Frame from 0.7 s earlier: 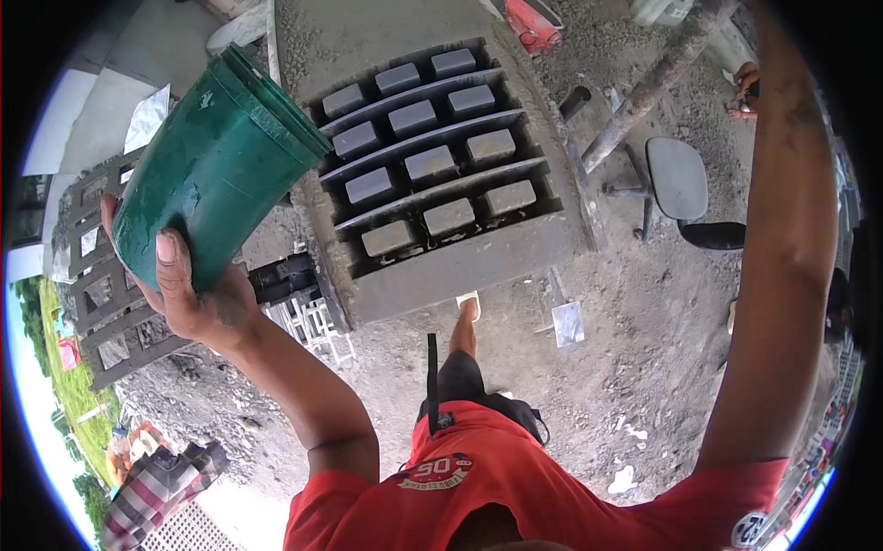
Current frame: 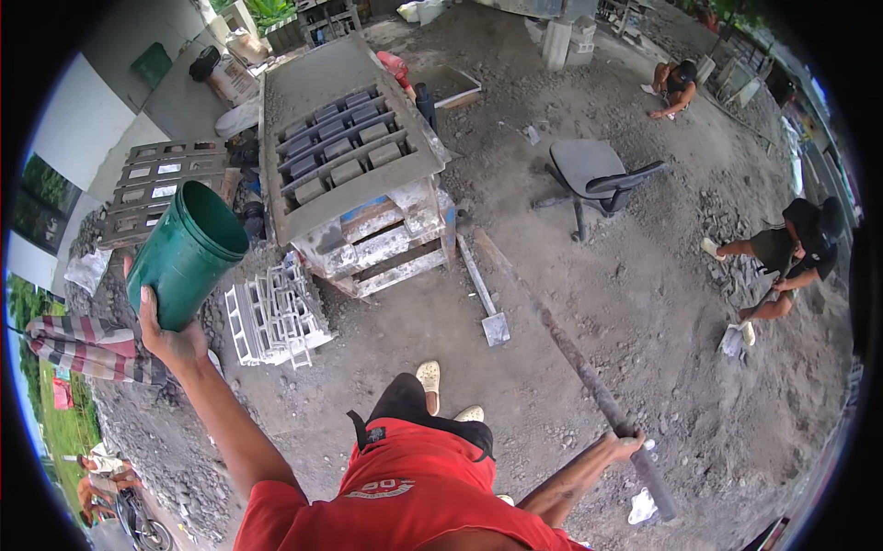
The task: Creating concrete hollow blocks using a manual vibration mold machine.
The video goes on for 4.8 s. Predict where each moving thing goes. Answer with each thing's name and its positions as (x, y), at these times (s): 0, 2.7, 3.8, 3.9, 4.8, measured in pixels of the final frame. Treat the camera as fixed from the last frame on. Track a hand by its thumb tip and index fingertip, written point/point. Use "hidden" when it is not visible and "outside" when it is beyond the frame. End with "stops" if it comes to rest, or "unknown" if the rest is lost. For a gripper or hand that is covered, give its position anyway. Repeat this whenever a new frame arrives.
green plastic cup: (186, 255) (508, 115) (611, 24) (617, 27) (664, 88)
long rusty metal lever: (577, 361) outside stops
left hand: (145, 277)/(142, 248) (506, 119)/(514, 109) (605, 14)/(621, 30) (609, 15)/(625, 31) (658, 71)/(663, 101)
right hand: (652, 430)/(649, 429) outside (641, 51)/(646, 50) (644, 52)/(650, 50) (615, 125)/(623, 143)

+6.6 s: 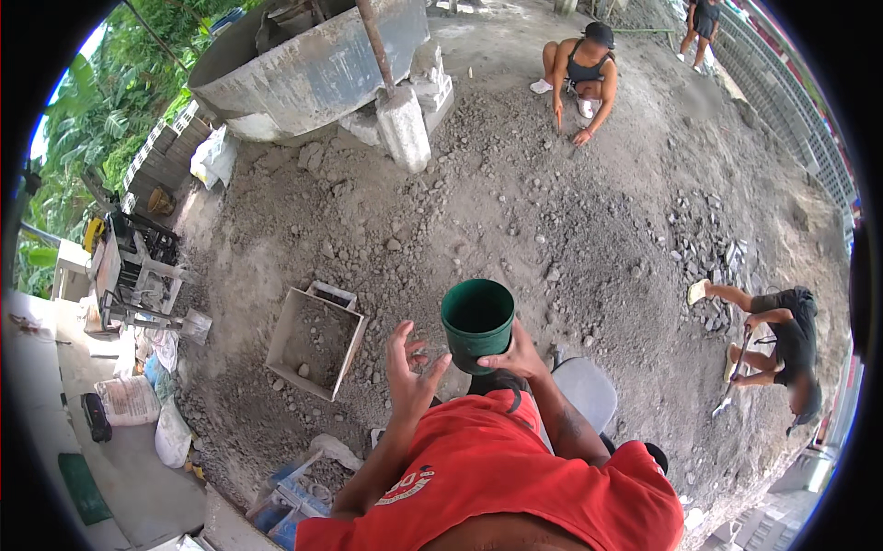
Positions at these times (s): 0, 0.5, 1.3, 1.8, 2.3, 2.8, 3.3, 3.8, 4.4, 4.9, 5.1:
green plastic cup: (477, 325) (515, 174) (494, 25) outside outside outside outside outside outside outside outside
left hand: (451, 357)/(415, 325) (515, 191)/(510, 184) (482, 21)/(480, 30) outside outside outside outside outside outside outside outside
right hand: (483, 362)/(489, 311) (524, 208)/(532, 166) (518, 79)/(522, 79) (510, 47)/(515, 51) (492, 4)/(497, 8) outside outside outside/(407, 0) outside outside/(433, 1) outside

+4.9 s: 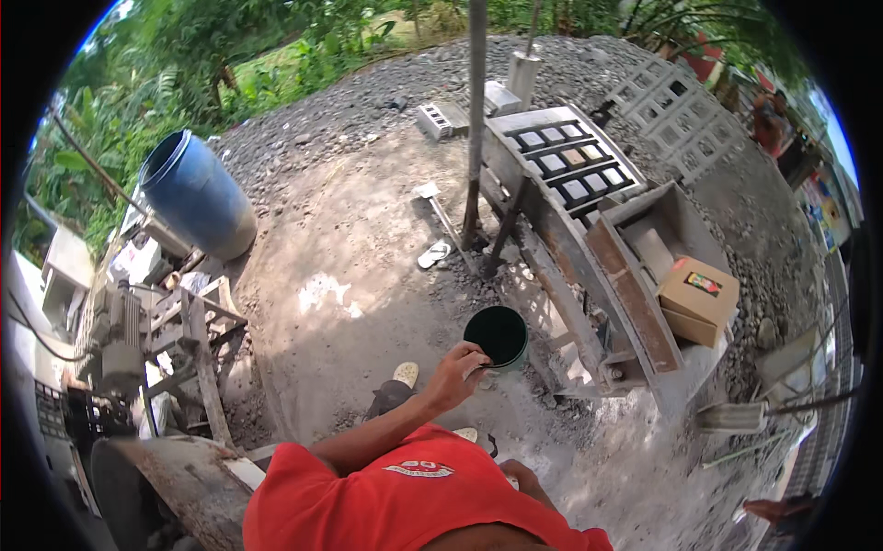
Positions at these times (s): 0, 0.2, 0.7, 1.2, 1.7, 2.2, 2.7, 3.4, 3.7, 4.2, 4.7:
green plastic cup: (495, 339) (455, 297) (316, 296) (317, 415) (382, 491) outside outside outside outside outside outside
left hand: (484, 372)/(486, 362) (445, 334)/(443, 322) (301, 302)/(296, 301) (306, 403)/(304, 409) (387, 501)/(389, 508) outside outside unknown
right hand: (489, 472)/(497, 473) (504, 440)/(510, 441) (438, 324)/(443, 327) (356, 294)/(349, 296) (370, 451)/(368, 444) outside unknown

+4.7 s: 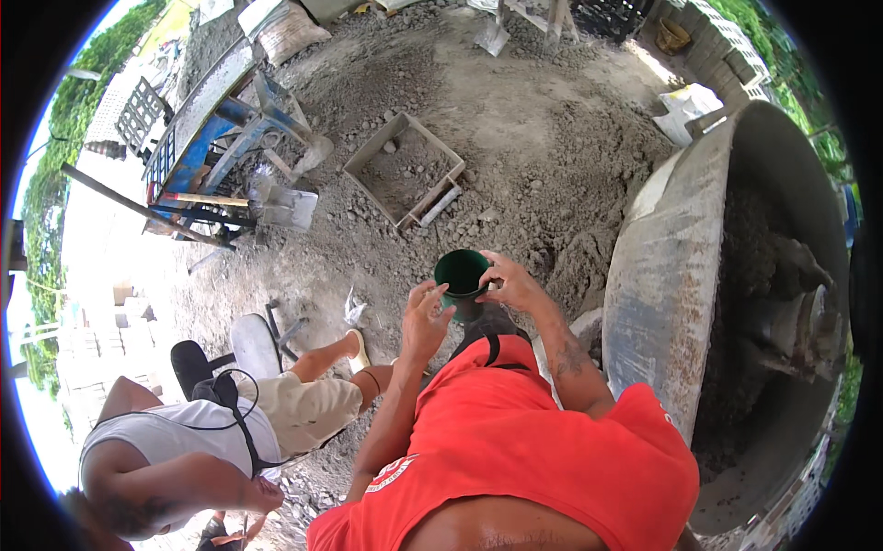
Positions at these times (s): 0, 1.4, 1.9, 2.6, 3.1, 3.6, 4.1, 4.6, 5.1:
green plastic cup: (462, 277) (302, 216) (404, 237) (491, 184) (478, 208) stops
square metal feed box frame: (404, 169) (404, 169) (404, 169) (404, 169) (404, 169) (413, 171) (350, 82) (248, 31) (230, 38)
left hand: (453, 310)/(449, 291) (307, 229)/(302, 237) (413, 225)/(421, 243) (503, 182)/(515, 197) (480, 180)/(485, 188) (453, 198)/(459, 203) (416, 119)/(422, 124) (221, 63)/(220, 71) (176, 84)/(172, 92)
right hand: (483, 300)/(484, 283) (320, 189)/(302, 179) (352, 101)/(347, 104) (400, 96)/(400, 100) (395, 124)/(388, 121) (391, 140)/(389, 136) (339, 47)/(342, 44) (283, 9)/(286, 11) (279, 8)/(288, 5)

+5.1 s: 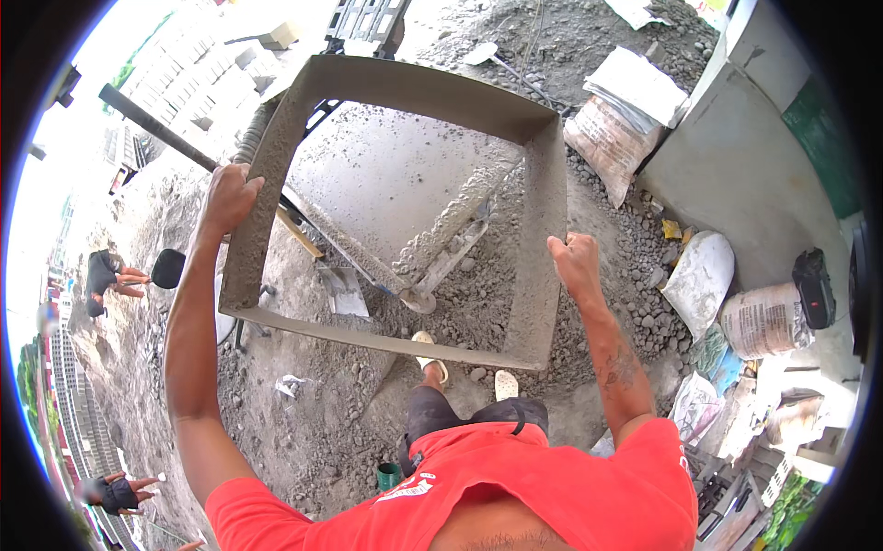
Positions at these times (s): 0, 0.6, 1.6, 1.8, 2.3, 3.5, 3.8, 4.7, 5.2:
square metal feed box frame: (403, 214) (400, 167) (397, 158) stops
left hand: (258, 179)/(249, 179) (329, 125)/(324, 124) (328, 445)/(351, 454) (328, 412)/(328, 423) (255, 373)/(256, 379) (188, 159)/(187, 167) (203, 117)/(204, 126) (255, 99)/(256, 103) (249, 105)/(247, 110)
right hand: (554, 240)/(566, 257) (478, 203)/(486, 224) (471, 350)/(483, 369) (397, 413)/(419, 421) (266, 281)/(276, 286) (256, 125)/(262, 124) (250, 131)/(257, 136) (239, 156)/(234, 174) (234, 161)/(233, 172)

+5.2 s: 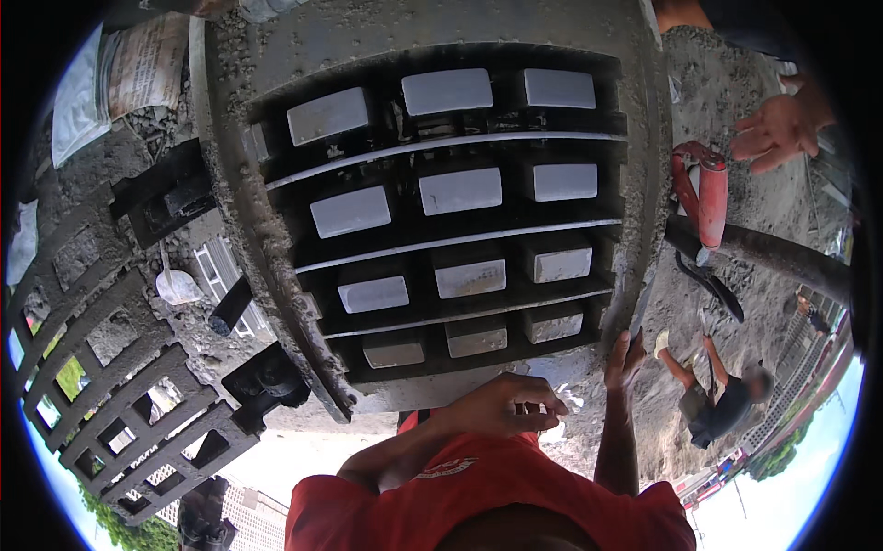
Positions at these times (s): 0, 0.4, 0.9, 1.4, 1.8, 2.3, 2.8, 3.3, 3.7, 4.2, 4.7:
long rusty metal lever: (770, 253) (770, 253) (770, 253) (770, 253) (770, 253) (770, 253) (770, 253) (787, 233) (797, 268) (781, 266) (783, 268)
white ladder-shaped mold insert: hidden hidden hidden hidden (301, 285) (285, 305) outside (166, 517) (149, 173) (275, 85) (288, 112)
left hand: (553, 424)/(560, 415) (548, 406)/(560, 397) (525, 383)/(535, 372) (335, 498)/(346, 488) (315, 343)/(314, 343) (292, 354)/(295, 349) outside unknown
right hand: (625, 330)/(625, 322) (622, 339)/(621, 334) (626, 332)/(628, 324) (640, 298)/(652, 275) (668, 279)/(680, 256) (671, 299)/(684, 276) (691, 327)/(714, 285) unknown

